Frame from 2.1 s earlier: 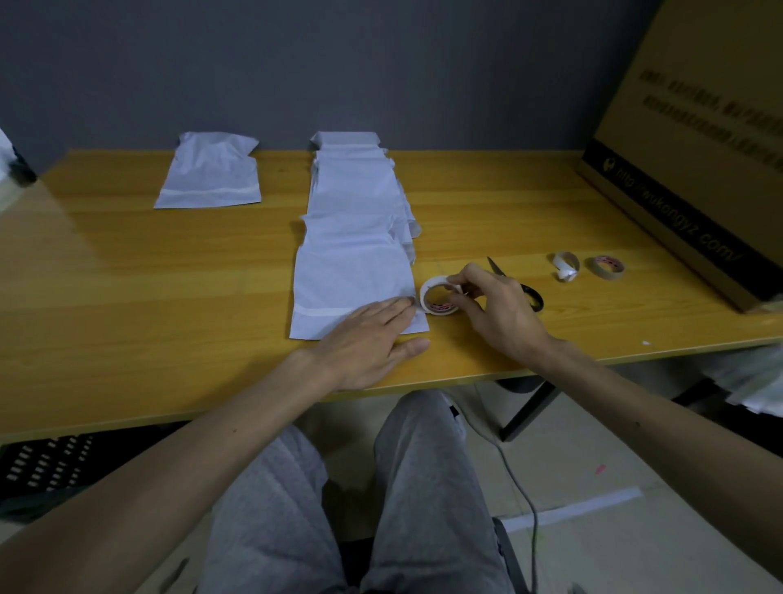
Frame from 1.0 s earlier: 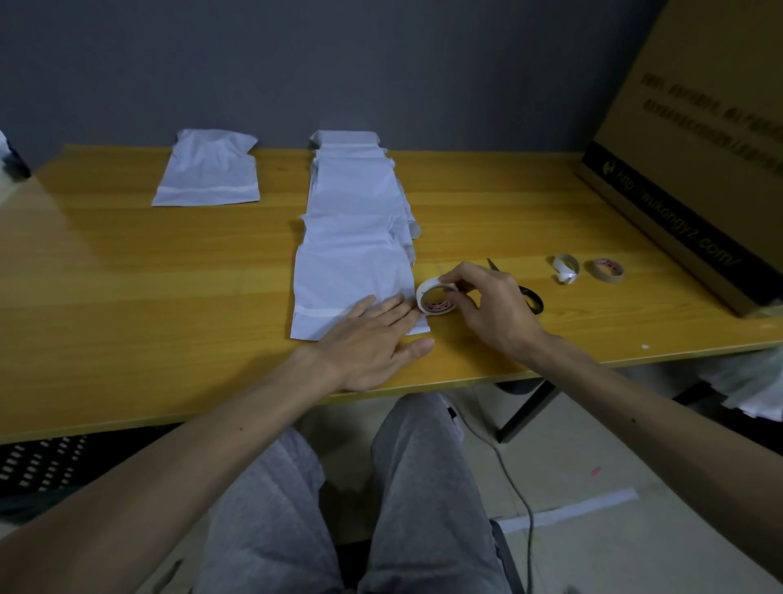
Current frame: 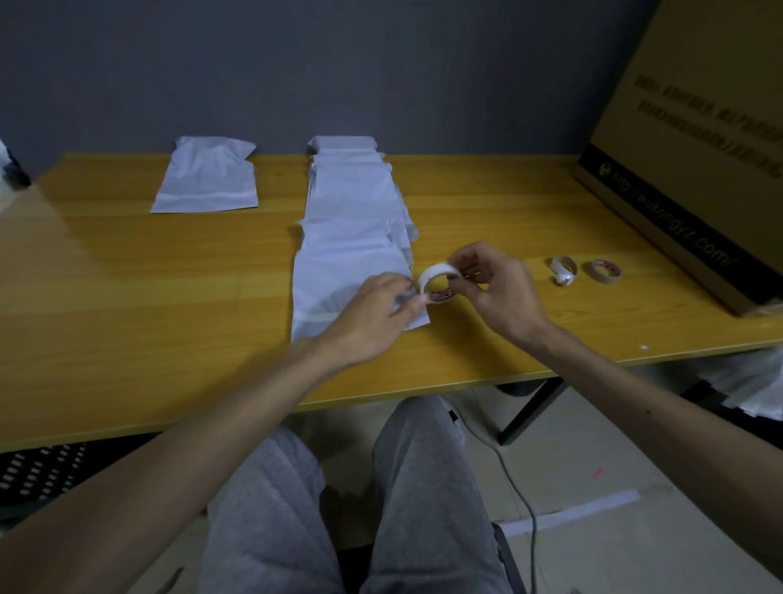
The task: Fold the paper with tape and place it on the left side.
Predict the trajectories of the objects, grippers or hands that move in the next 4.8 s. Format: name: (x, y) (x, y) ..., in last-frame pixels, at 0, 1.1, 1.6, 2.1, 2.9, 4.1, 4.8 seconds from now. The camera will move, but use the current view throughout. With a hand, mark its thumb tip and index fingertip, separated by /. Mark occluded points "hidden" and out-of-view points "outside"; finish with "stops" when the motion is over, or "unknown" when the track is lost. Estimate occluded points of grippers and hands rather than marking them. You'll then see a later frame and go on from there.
white tape roll: (440, 283) (442, 270) (439, 263) (438, 262) (440, 261) (393, 280) (401, 273)
black-handled scissors: hidden (499, 305) (508, 303) (491, 311) (470, 303) (462, 308) (487, 293)
left hand: (426, 293)/(420, 286) (435, 258)/(432, 257) (433, 251)/(427, 253) (431, 248)/(426, 253) (430, 246)/(428, 249) (376, 278)/(383, 284) (385, 269)/(393, 277)
right hand: (450, 279)/(451, 263) (513, 315)/(529, 322) (504, 318)/(529, 328) (477, 331)/(503, 329) (450, 316)/(483, 310) (462, 316)/(488, 320) (494, 296)/(509, 293)

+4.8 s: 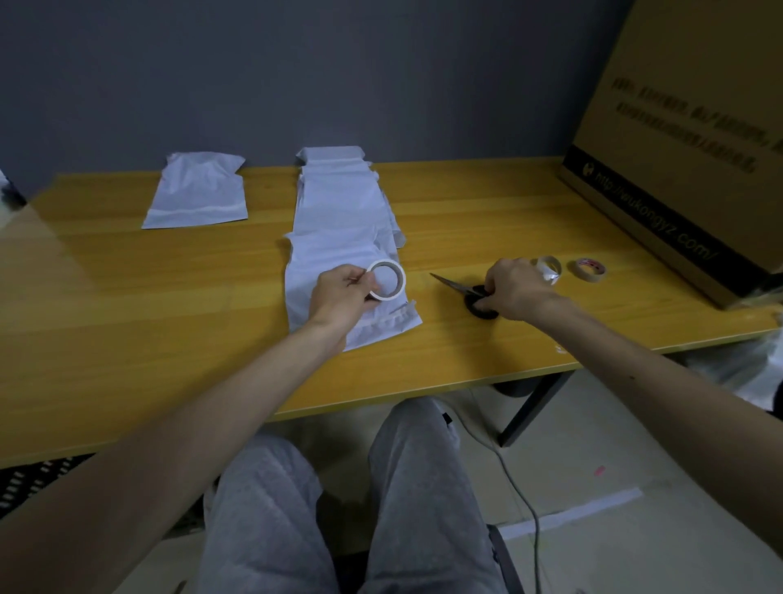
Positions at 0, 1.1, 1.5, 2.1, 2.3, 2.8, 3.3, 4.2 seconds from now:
white paper bag with tape strip: (340, 269) (348, 294) (347, 293) (356, 299) stops
white tape roll: (385, 279) (439, 290) stops
left hand: (370, 276)/(378, 283) (395, 299)/(423, 289) (394, 302)/(426, 297) (419, 313)/(425, 305) (420, 309)/(422, 301) (419, 308)/(424, 288) (420, 305)/(423, 285) (421, 302)/(419, 283)
right hand: (480, 298)/(494, 295) (421, 291)/(442, 319) (419, 322)/(419, 318) (430, 320)/(428, 309) (434, 317)/(441, 301) (437, 311)/(432, 302) (433, 304)/(429, 298) (429, 301)/(426, 304)

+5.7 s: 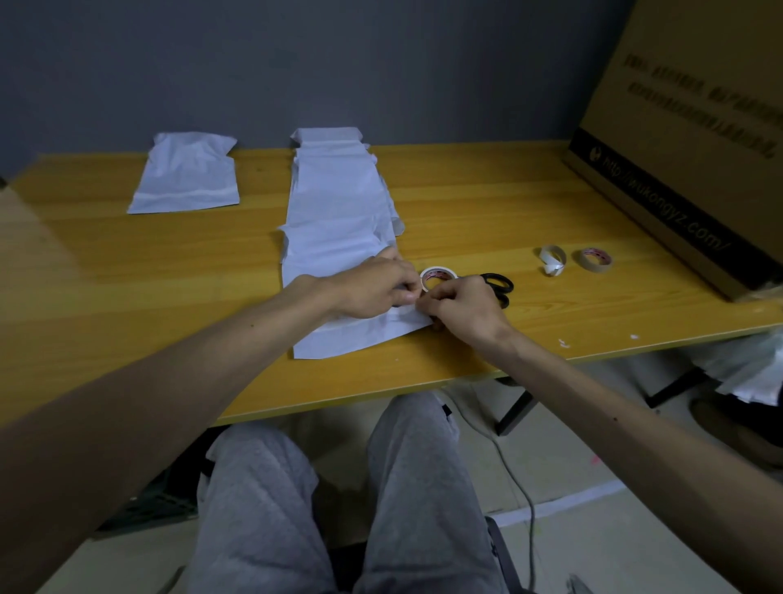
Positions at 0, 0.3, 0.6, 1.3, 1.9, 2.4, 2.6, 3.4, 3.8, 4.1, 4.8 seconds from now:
white paper bag with tape strip: (346, 279) (345, 277) (344, 278) (343, 282) (338, 281) (332, 281) (330, 281) (331, 280) (329, 285) (333, 285) (303, 294)
left hand: (412, 294)/(406, 302) (413, 296)/(403, 305) (409, 284)/(418, 285) (296, 320)/(294, 288) (286, 317)/(290, 283) (278, 321)/(284, 289) (274, 322)/(284, 289) (275, 316)/(284, 288) (272, 317)/(284, 289) (272, 316)/(284, 288) (244, 328)/(253, 301)
right hand: (417, 298)/(415, 308) (423, 301)/(417, 316) (420, 309)/(430, 327) (300, 319)/(309, 286) (290, 322)/(308, 286) (280, 322)/(303, 282) (285, 323)/(308, 280) (285, 324)/(312, 273) (310, 322)/(331, 266) (336, 319)/(350, 270) (305, 326)/(323, 279)

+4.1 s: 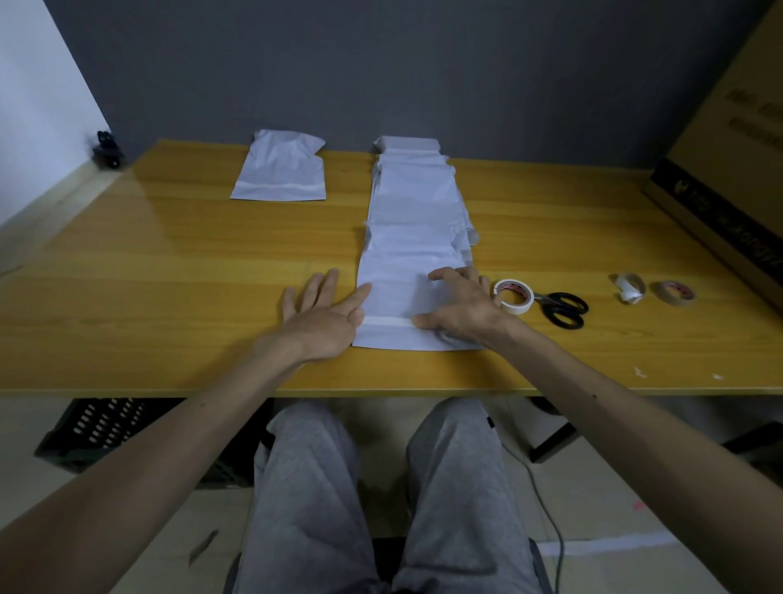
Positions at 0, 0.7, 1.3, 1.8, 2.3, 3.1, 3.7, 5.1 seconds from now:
white paper bag with tape strip: (414, 284) (385, 288) (380, 287) (377, 287) (380, 290) (381, 289) (384, 291) (387, 301)
left hand: (355, 305)/(366, 281) (331, 312)/(338, 289) (375, 320)/(378, 287) (369, 317)/(376, 284) (366, 319)/(375, 283) (367, 318)/(375, 284) (370, 320)/(377, 287) (352, 267)/(347, 246)
right hand: (413, 316)/(429, 272) (385, 318)/(403, 277) (381, 320)/(401, 278) (371, 320)/(391, 280) (391, 324)/(412, 272) (431, 329)/(448, 276) (439, 332)/(446, 284) (415, 260)/(423, 267)

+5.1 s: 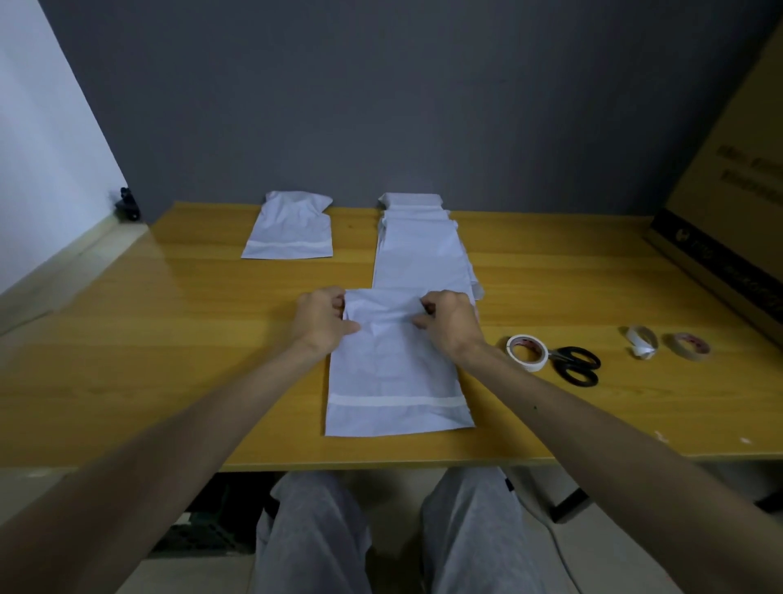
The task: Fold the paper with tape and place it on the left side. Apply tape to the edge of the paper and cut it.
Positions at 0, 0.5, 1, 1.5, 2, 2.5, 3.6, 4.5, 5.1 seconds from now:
white paper bag with tape strip: (394, 360) (345, 363) (288, 272) (284, 256) stops
plain white paper bag: (421, 260) (421, 260) (421, 260) (421, 260) (421, 260) (421, 262) (423, 307) (423, 331) (423, 329)
left hand: (358, 326)/(353, 305) (311, 317)/(305, 295) (260, 230)/(254, 216) (260, 232)/(259, 223) (315, 253)/(317, 242) (397, 315)/(395, 299) (407, 374)/(406, 346) (392, 371)/(401, 349) (413, 374)/(419, 362)
right hand: (421, 317)/(429, 324) (382, 310)/(390, 320) (329, 229)/(328, 241) (318, 228)/(318, 233) (369, 245)/(368, 248) (440, 316)/(445, 323) (453, 368)/(450, 368) (470, 378)/(458, 351) (448, 372)/(440, 346)

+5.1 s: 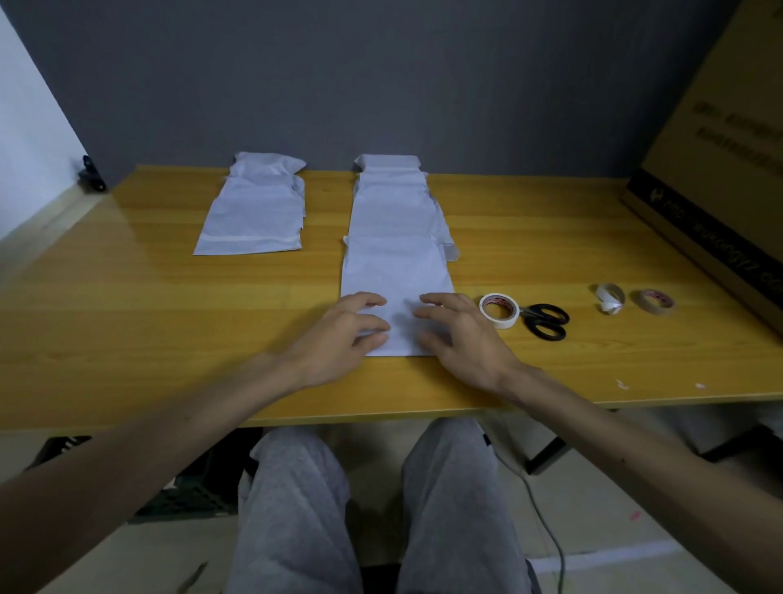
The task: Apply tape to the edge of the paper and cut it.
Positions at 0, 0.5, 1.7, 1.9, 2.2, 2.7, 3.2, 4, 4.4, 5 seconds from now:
white tape roll: (498, 310) (498, 310) (498, 310) (498, 310) (498, 310) (498, 310) (498, 310) (498, 310) (498, 310) (517, 310)
left hand: (385, 332)/(391, 321) (390, 341)/(394, 306) (391, 341)/(391, 303) (392, 342)/(391, 304) (392, 343)/(391, 306) (382, 345)/(382, 307) (384, 348)/(385, 309) (378, 338)/(390, 298) (389, 347)/(391, 309) (398, 322)/(401, 308)
right hand: (419, 330)/(413, 305) (401, 339)/(404, 300) (396, 343)/(406, 297) (398, 343)/(407, 297) (440, 343)/(438, 302) (449, 343)/(445, 305) (432, 333)/(423, 291) (400, 345)/(397, 304) (403, 344)/(401, 302) (521, 318)/(509, 316)

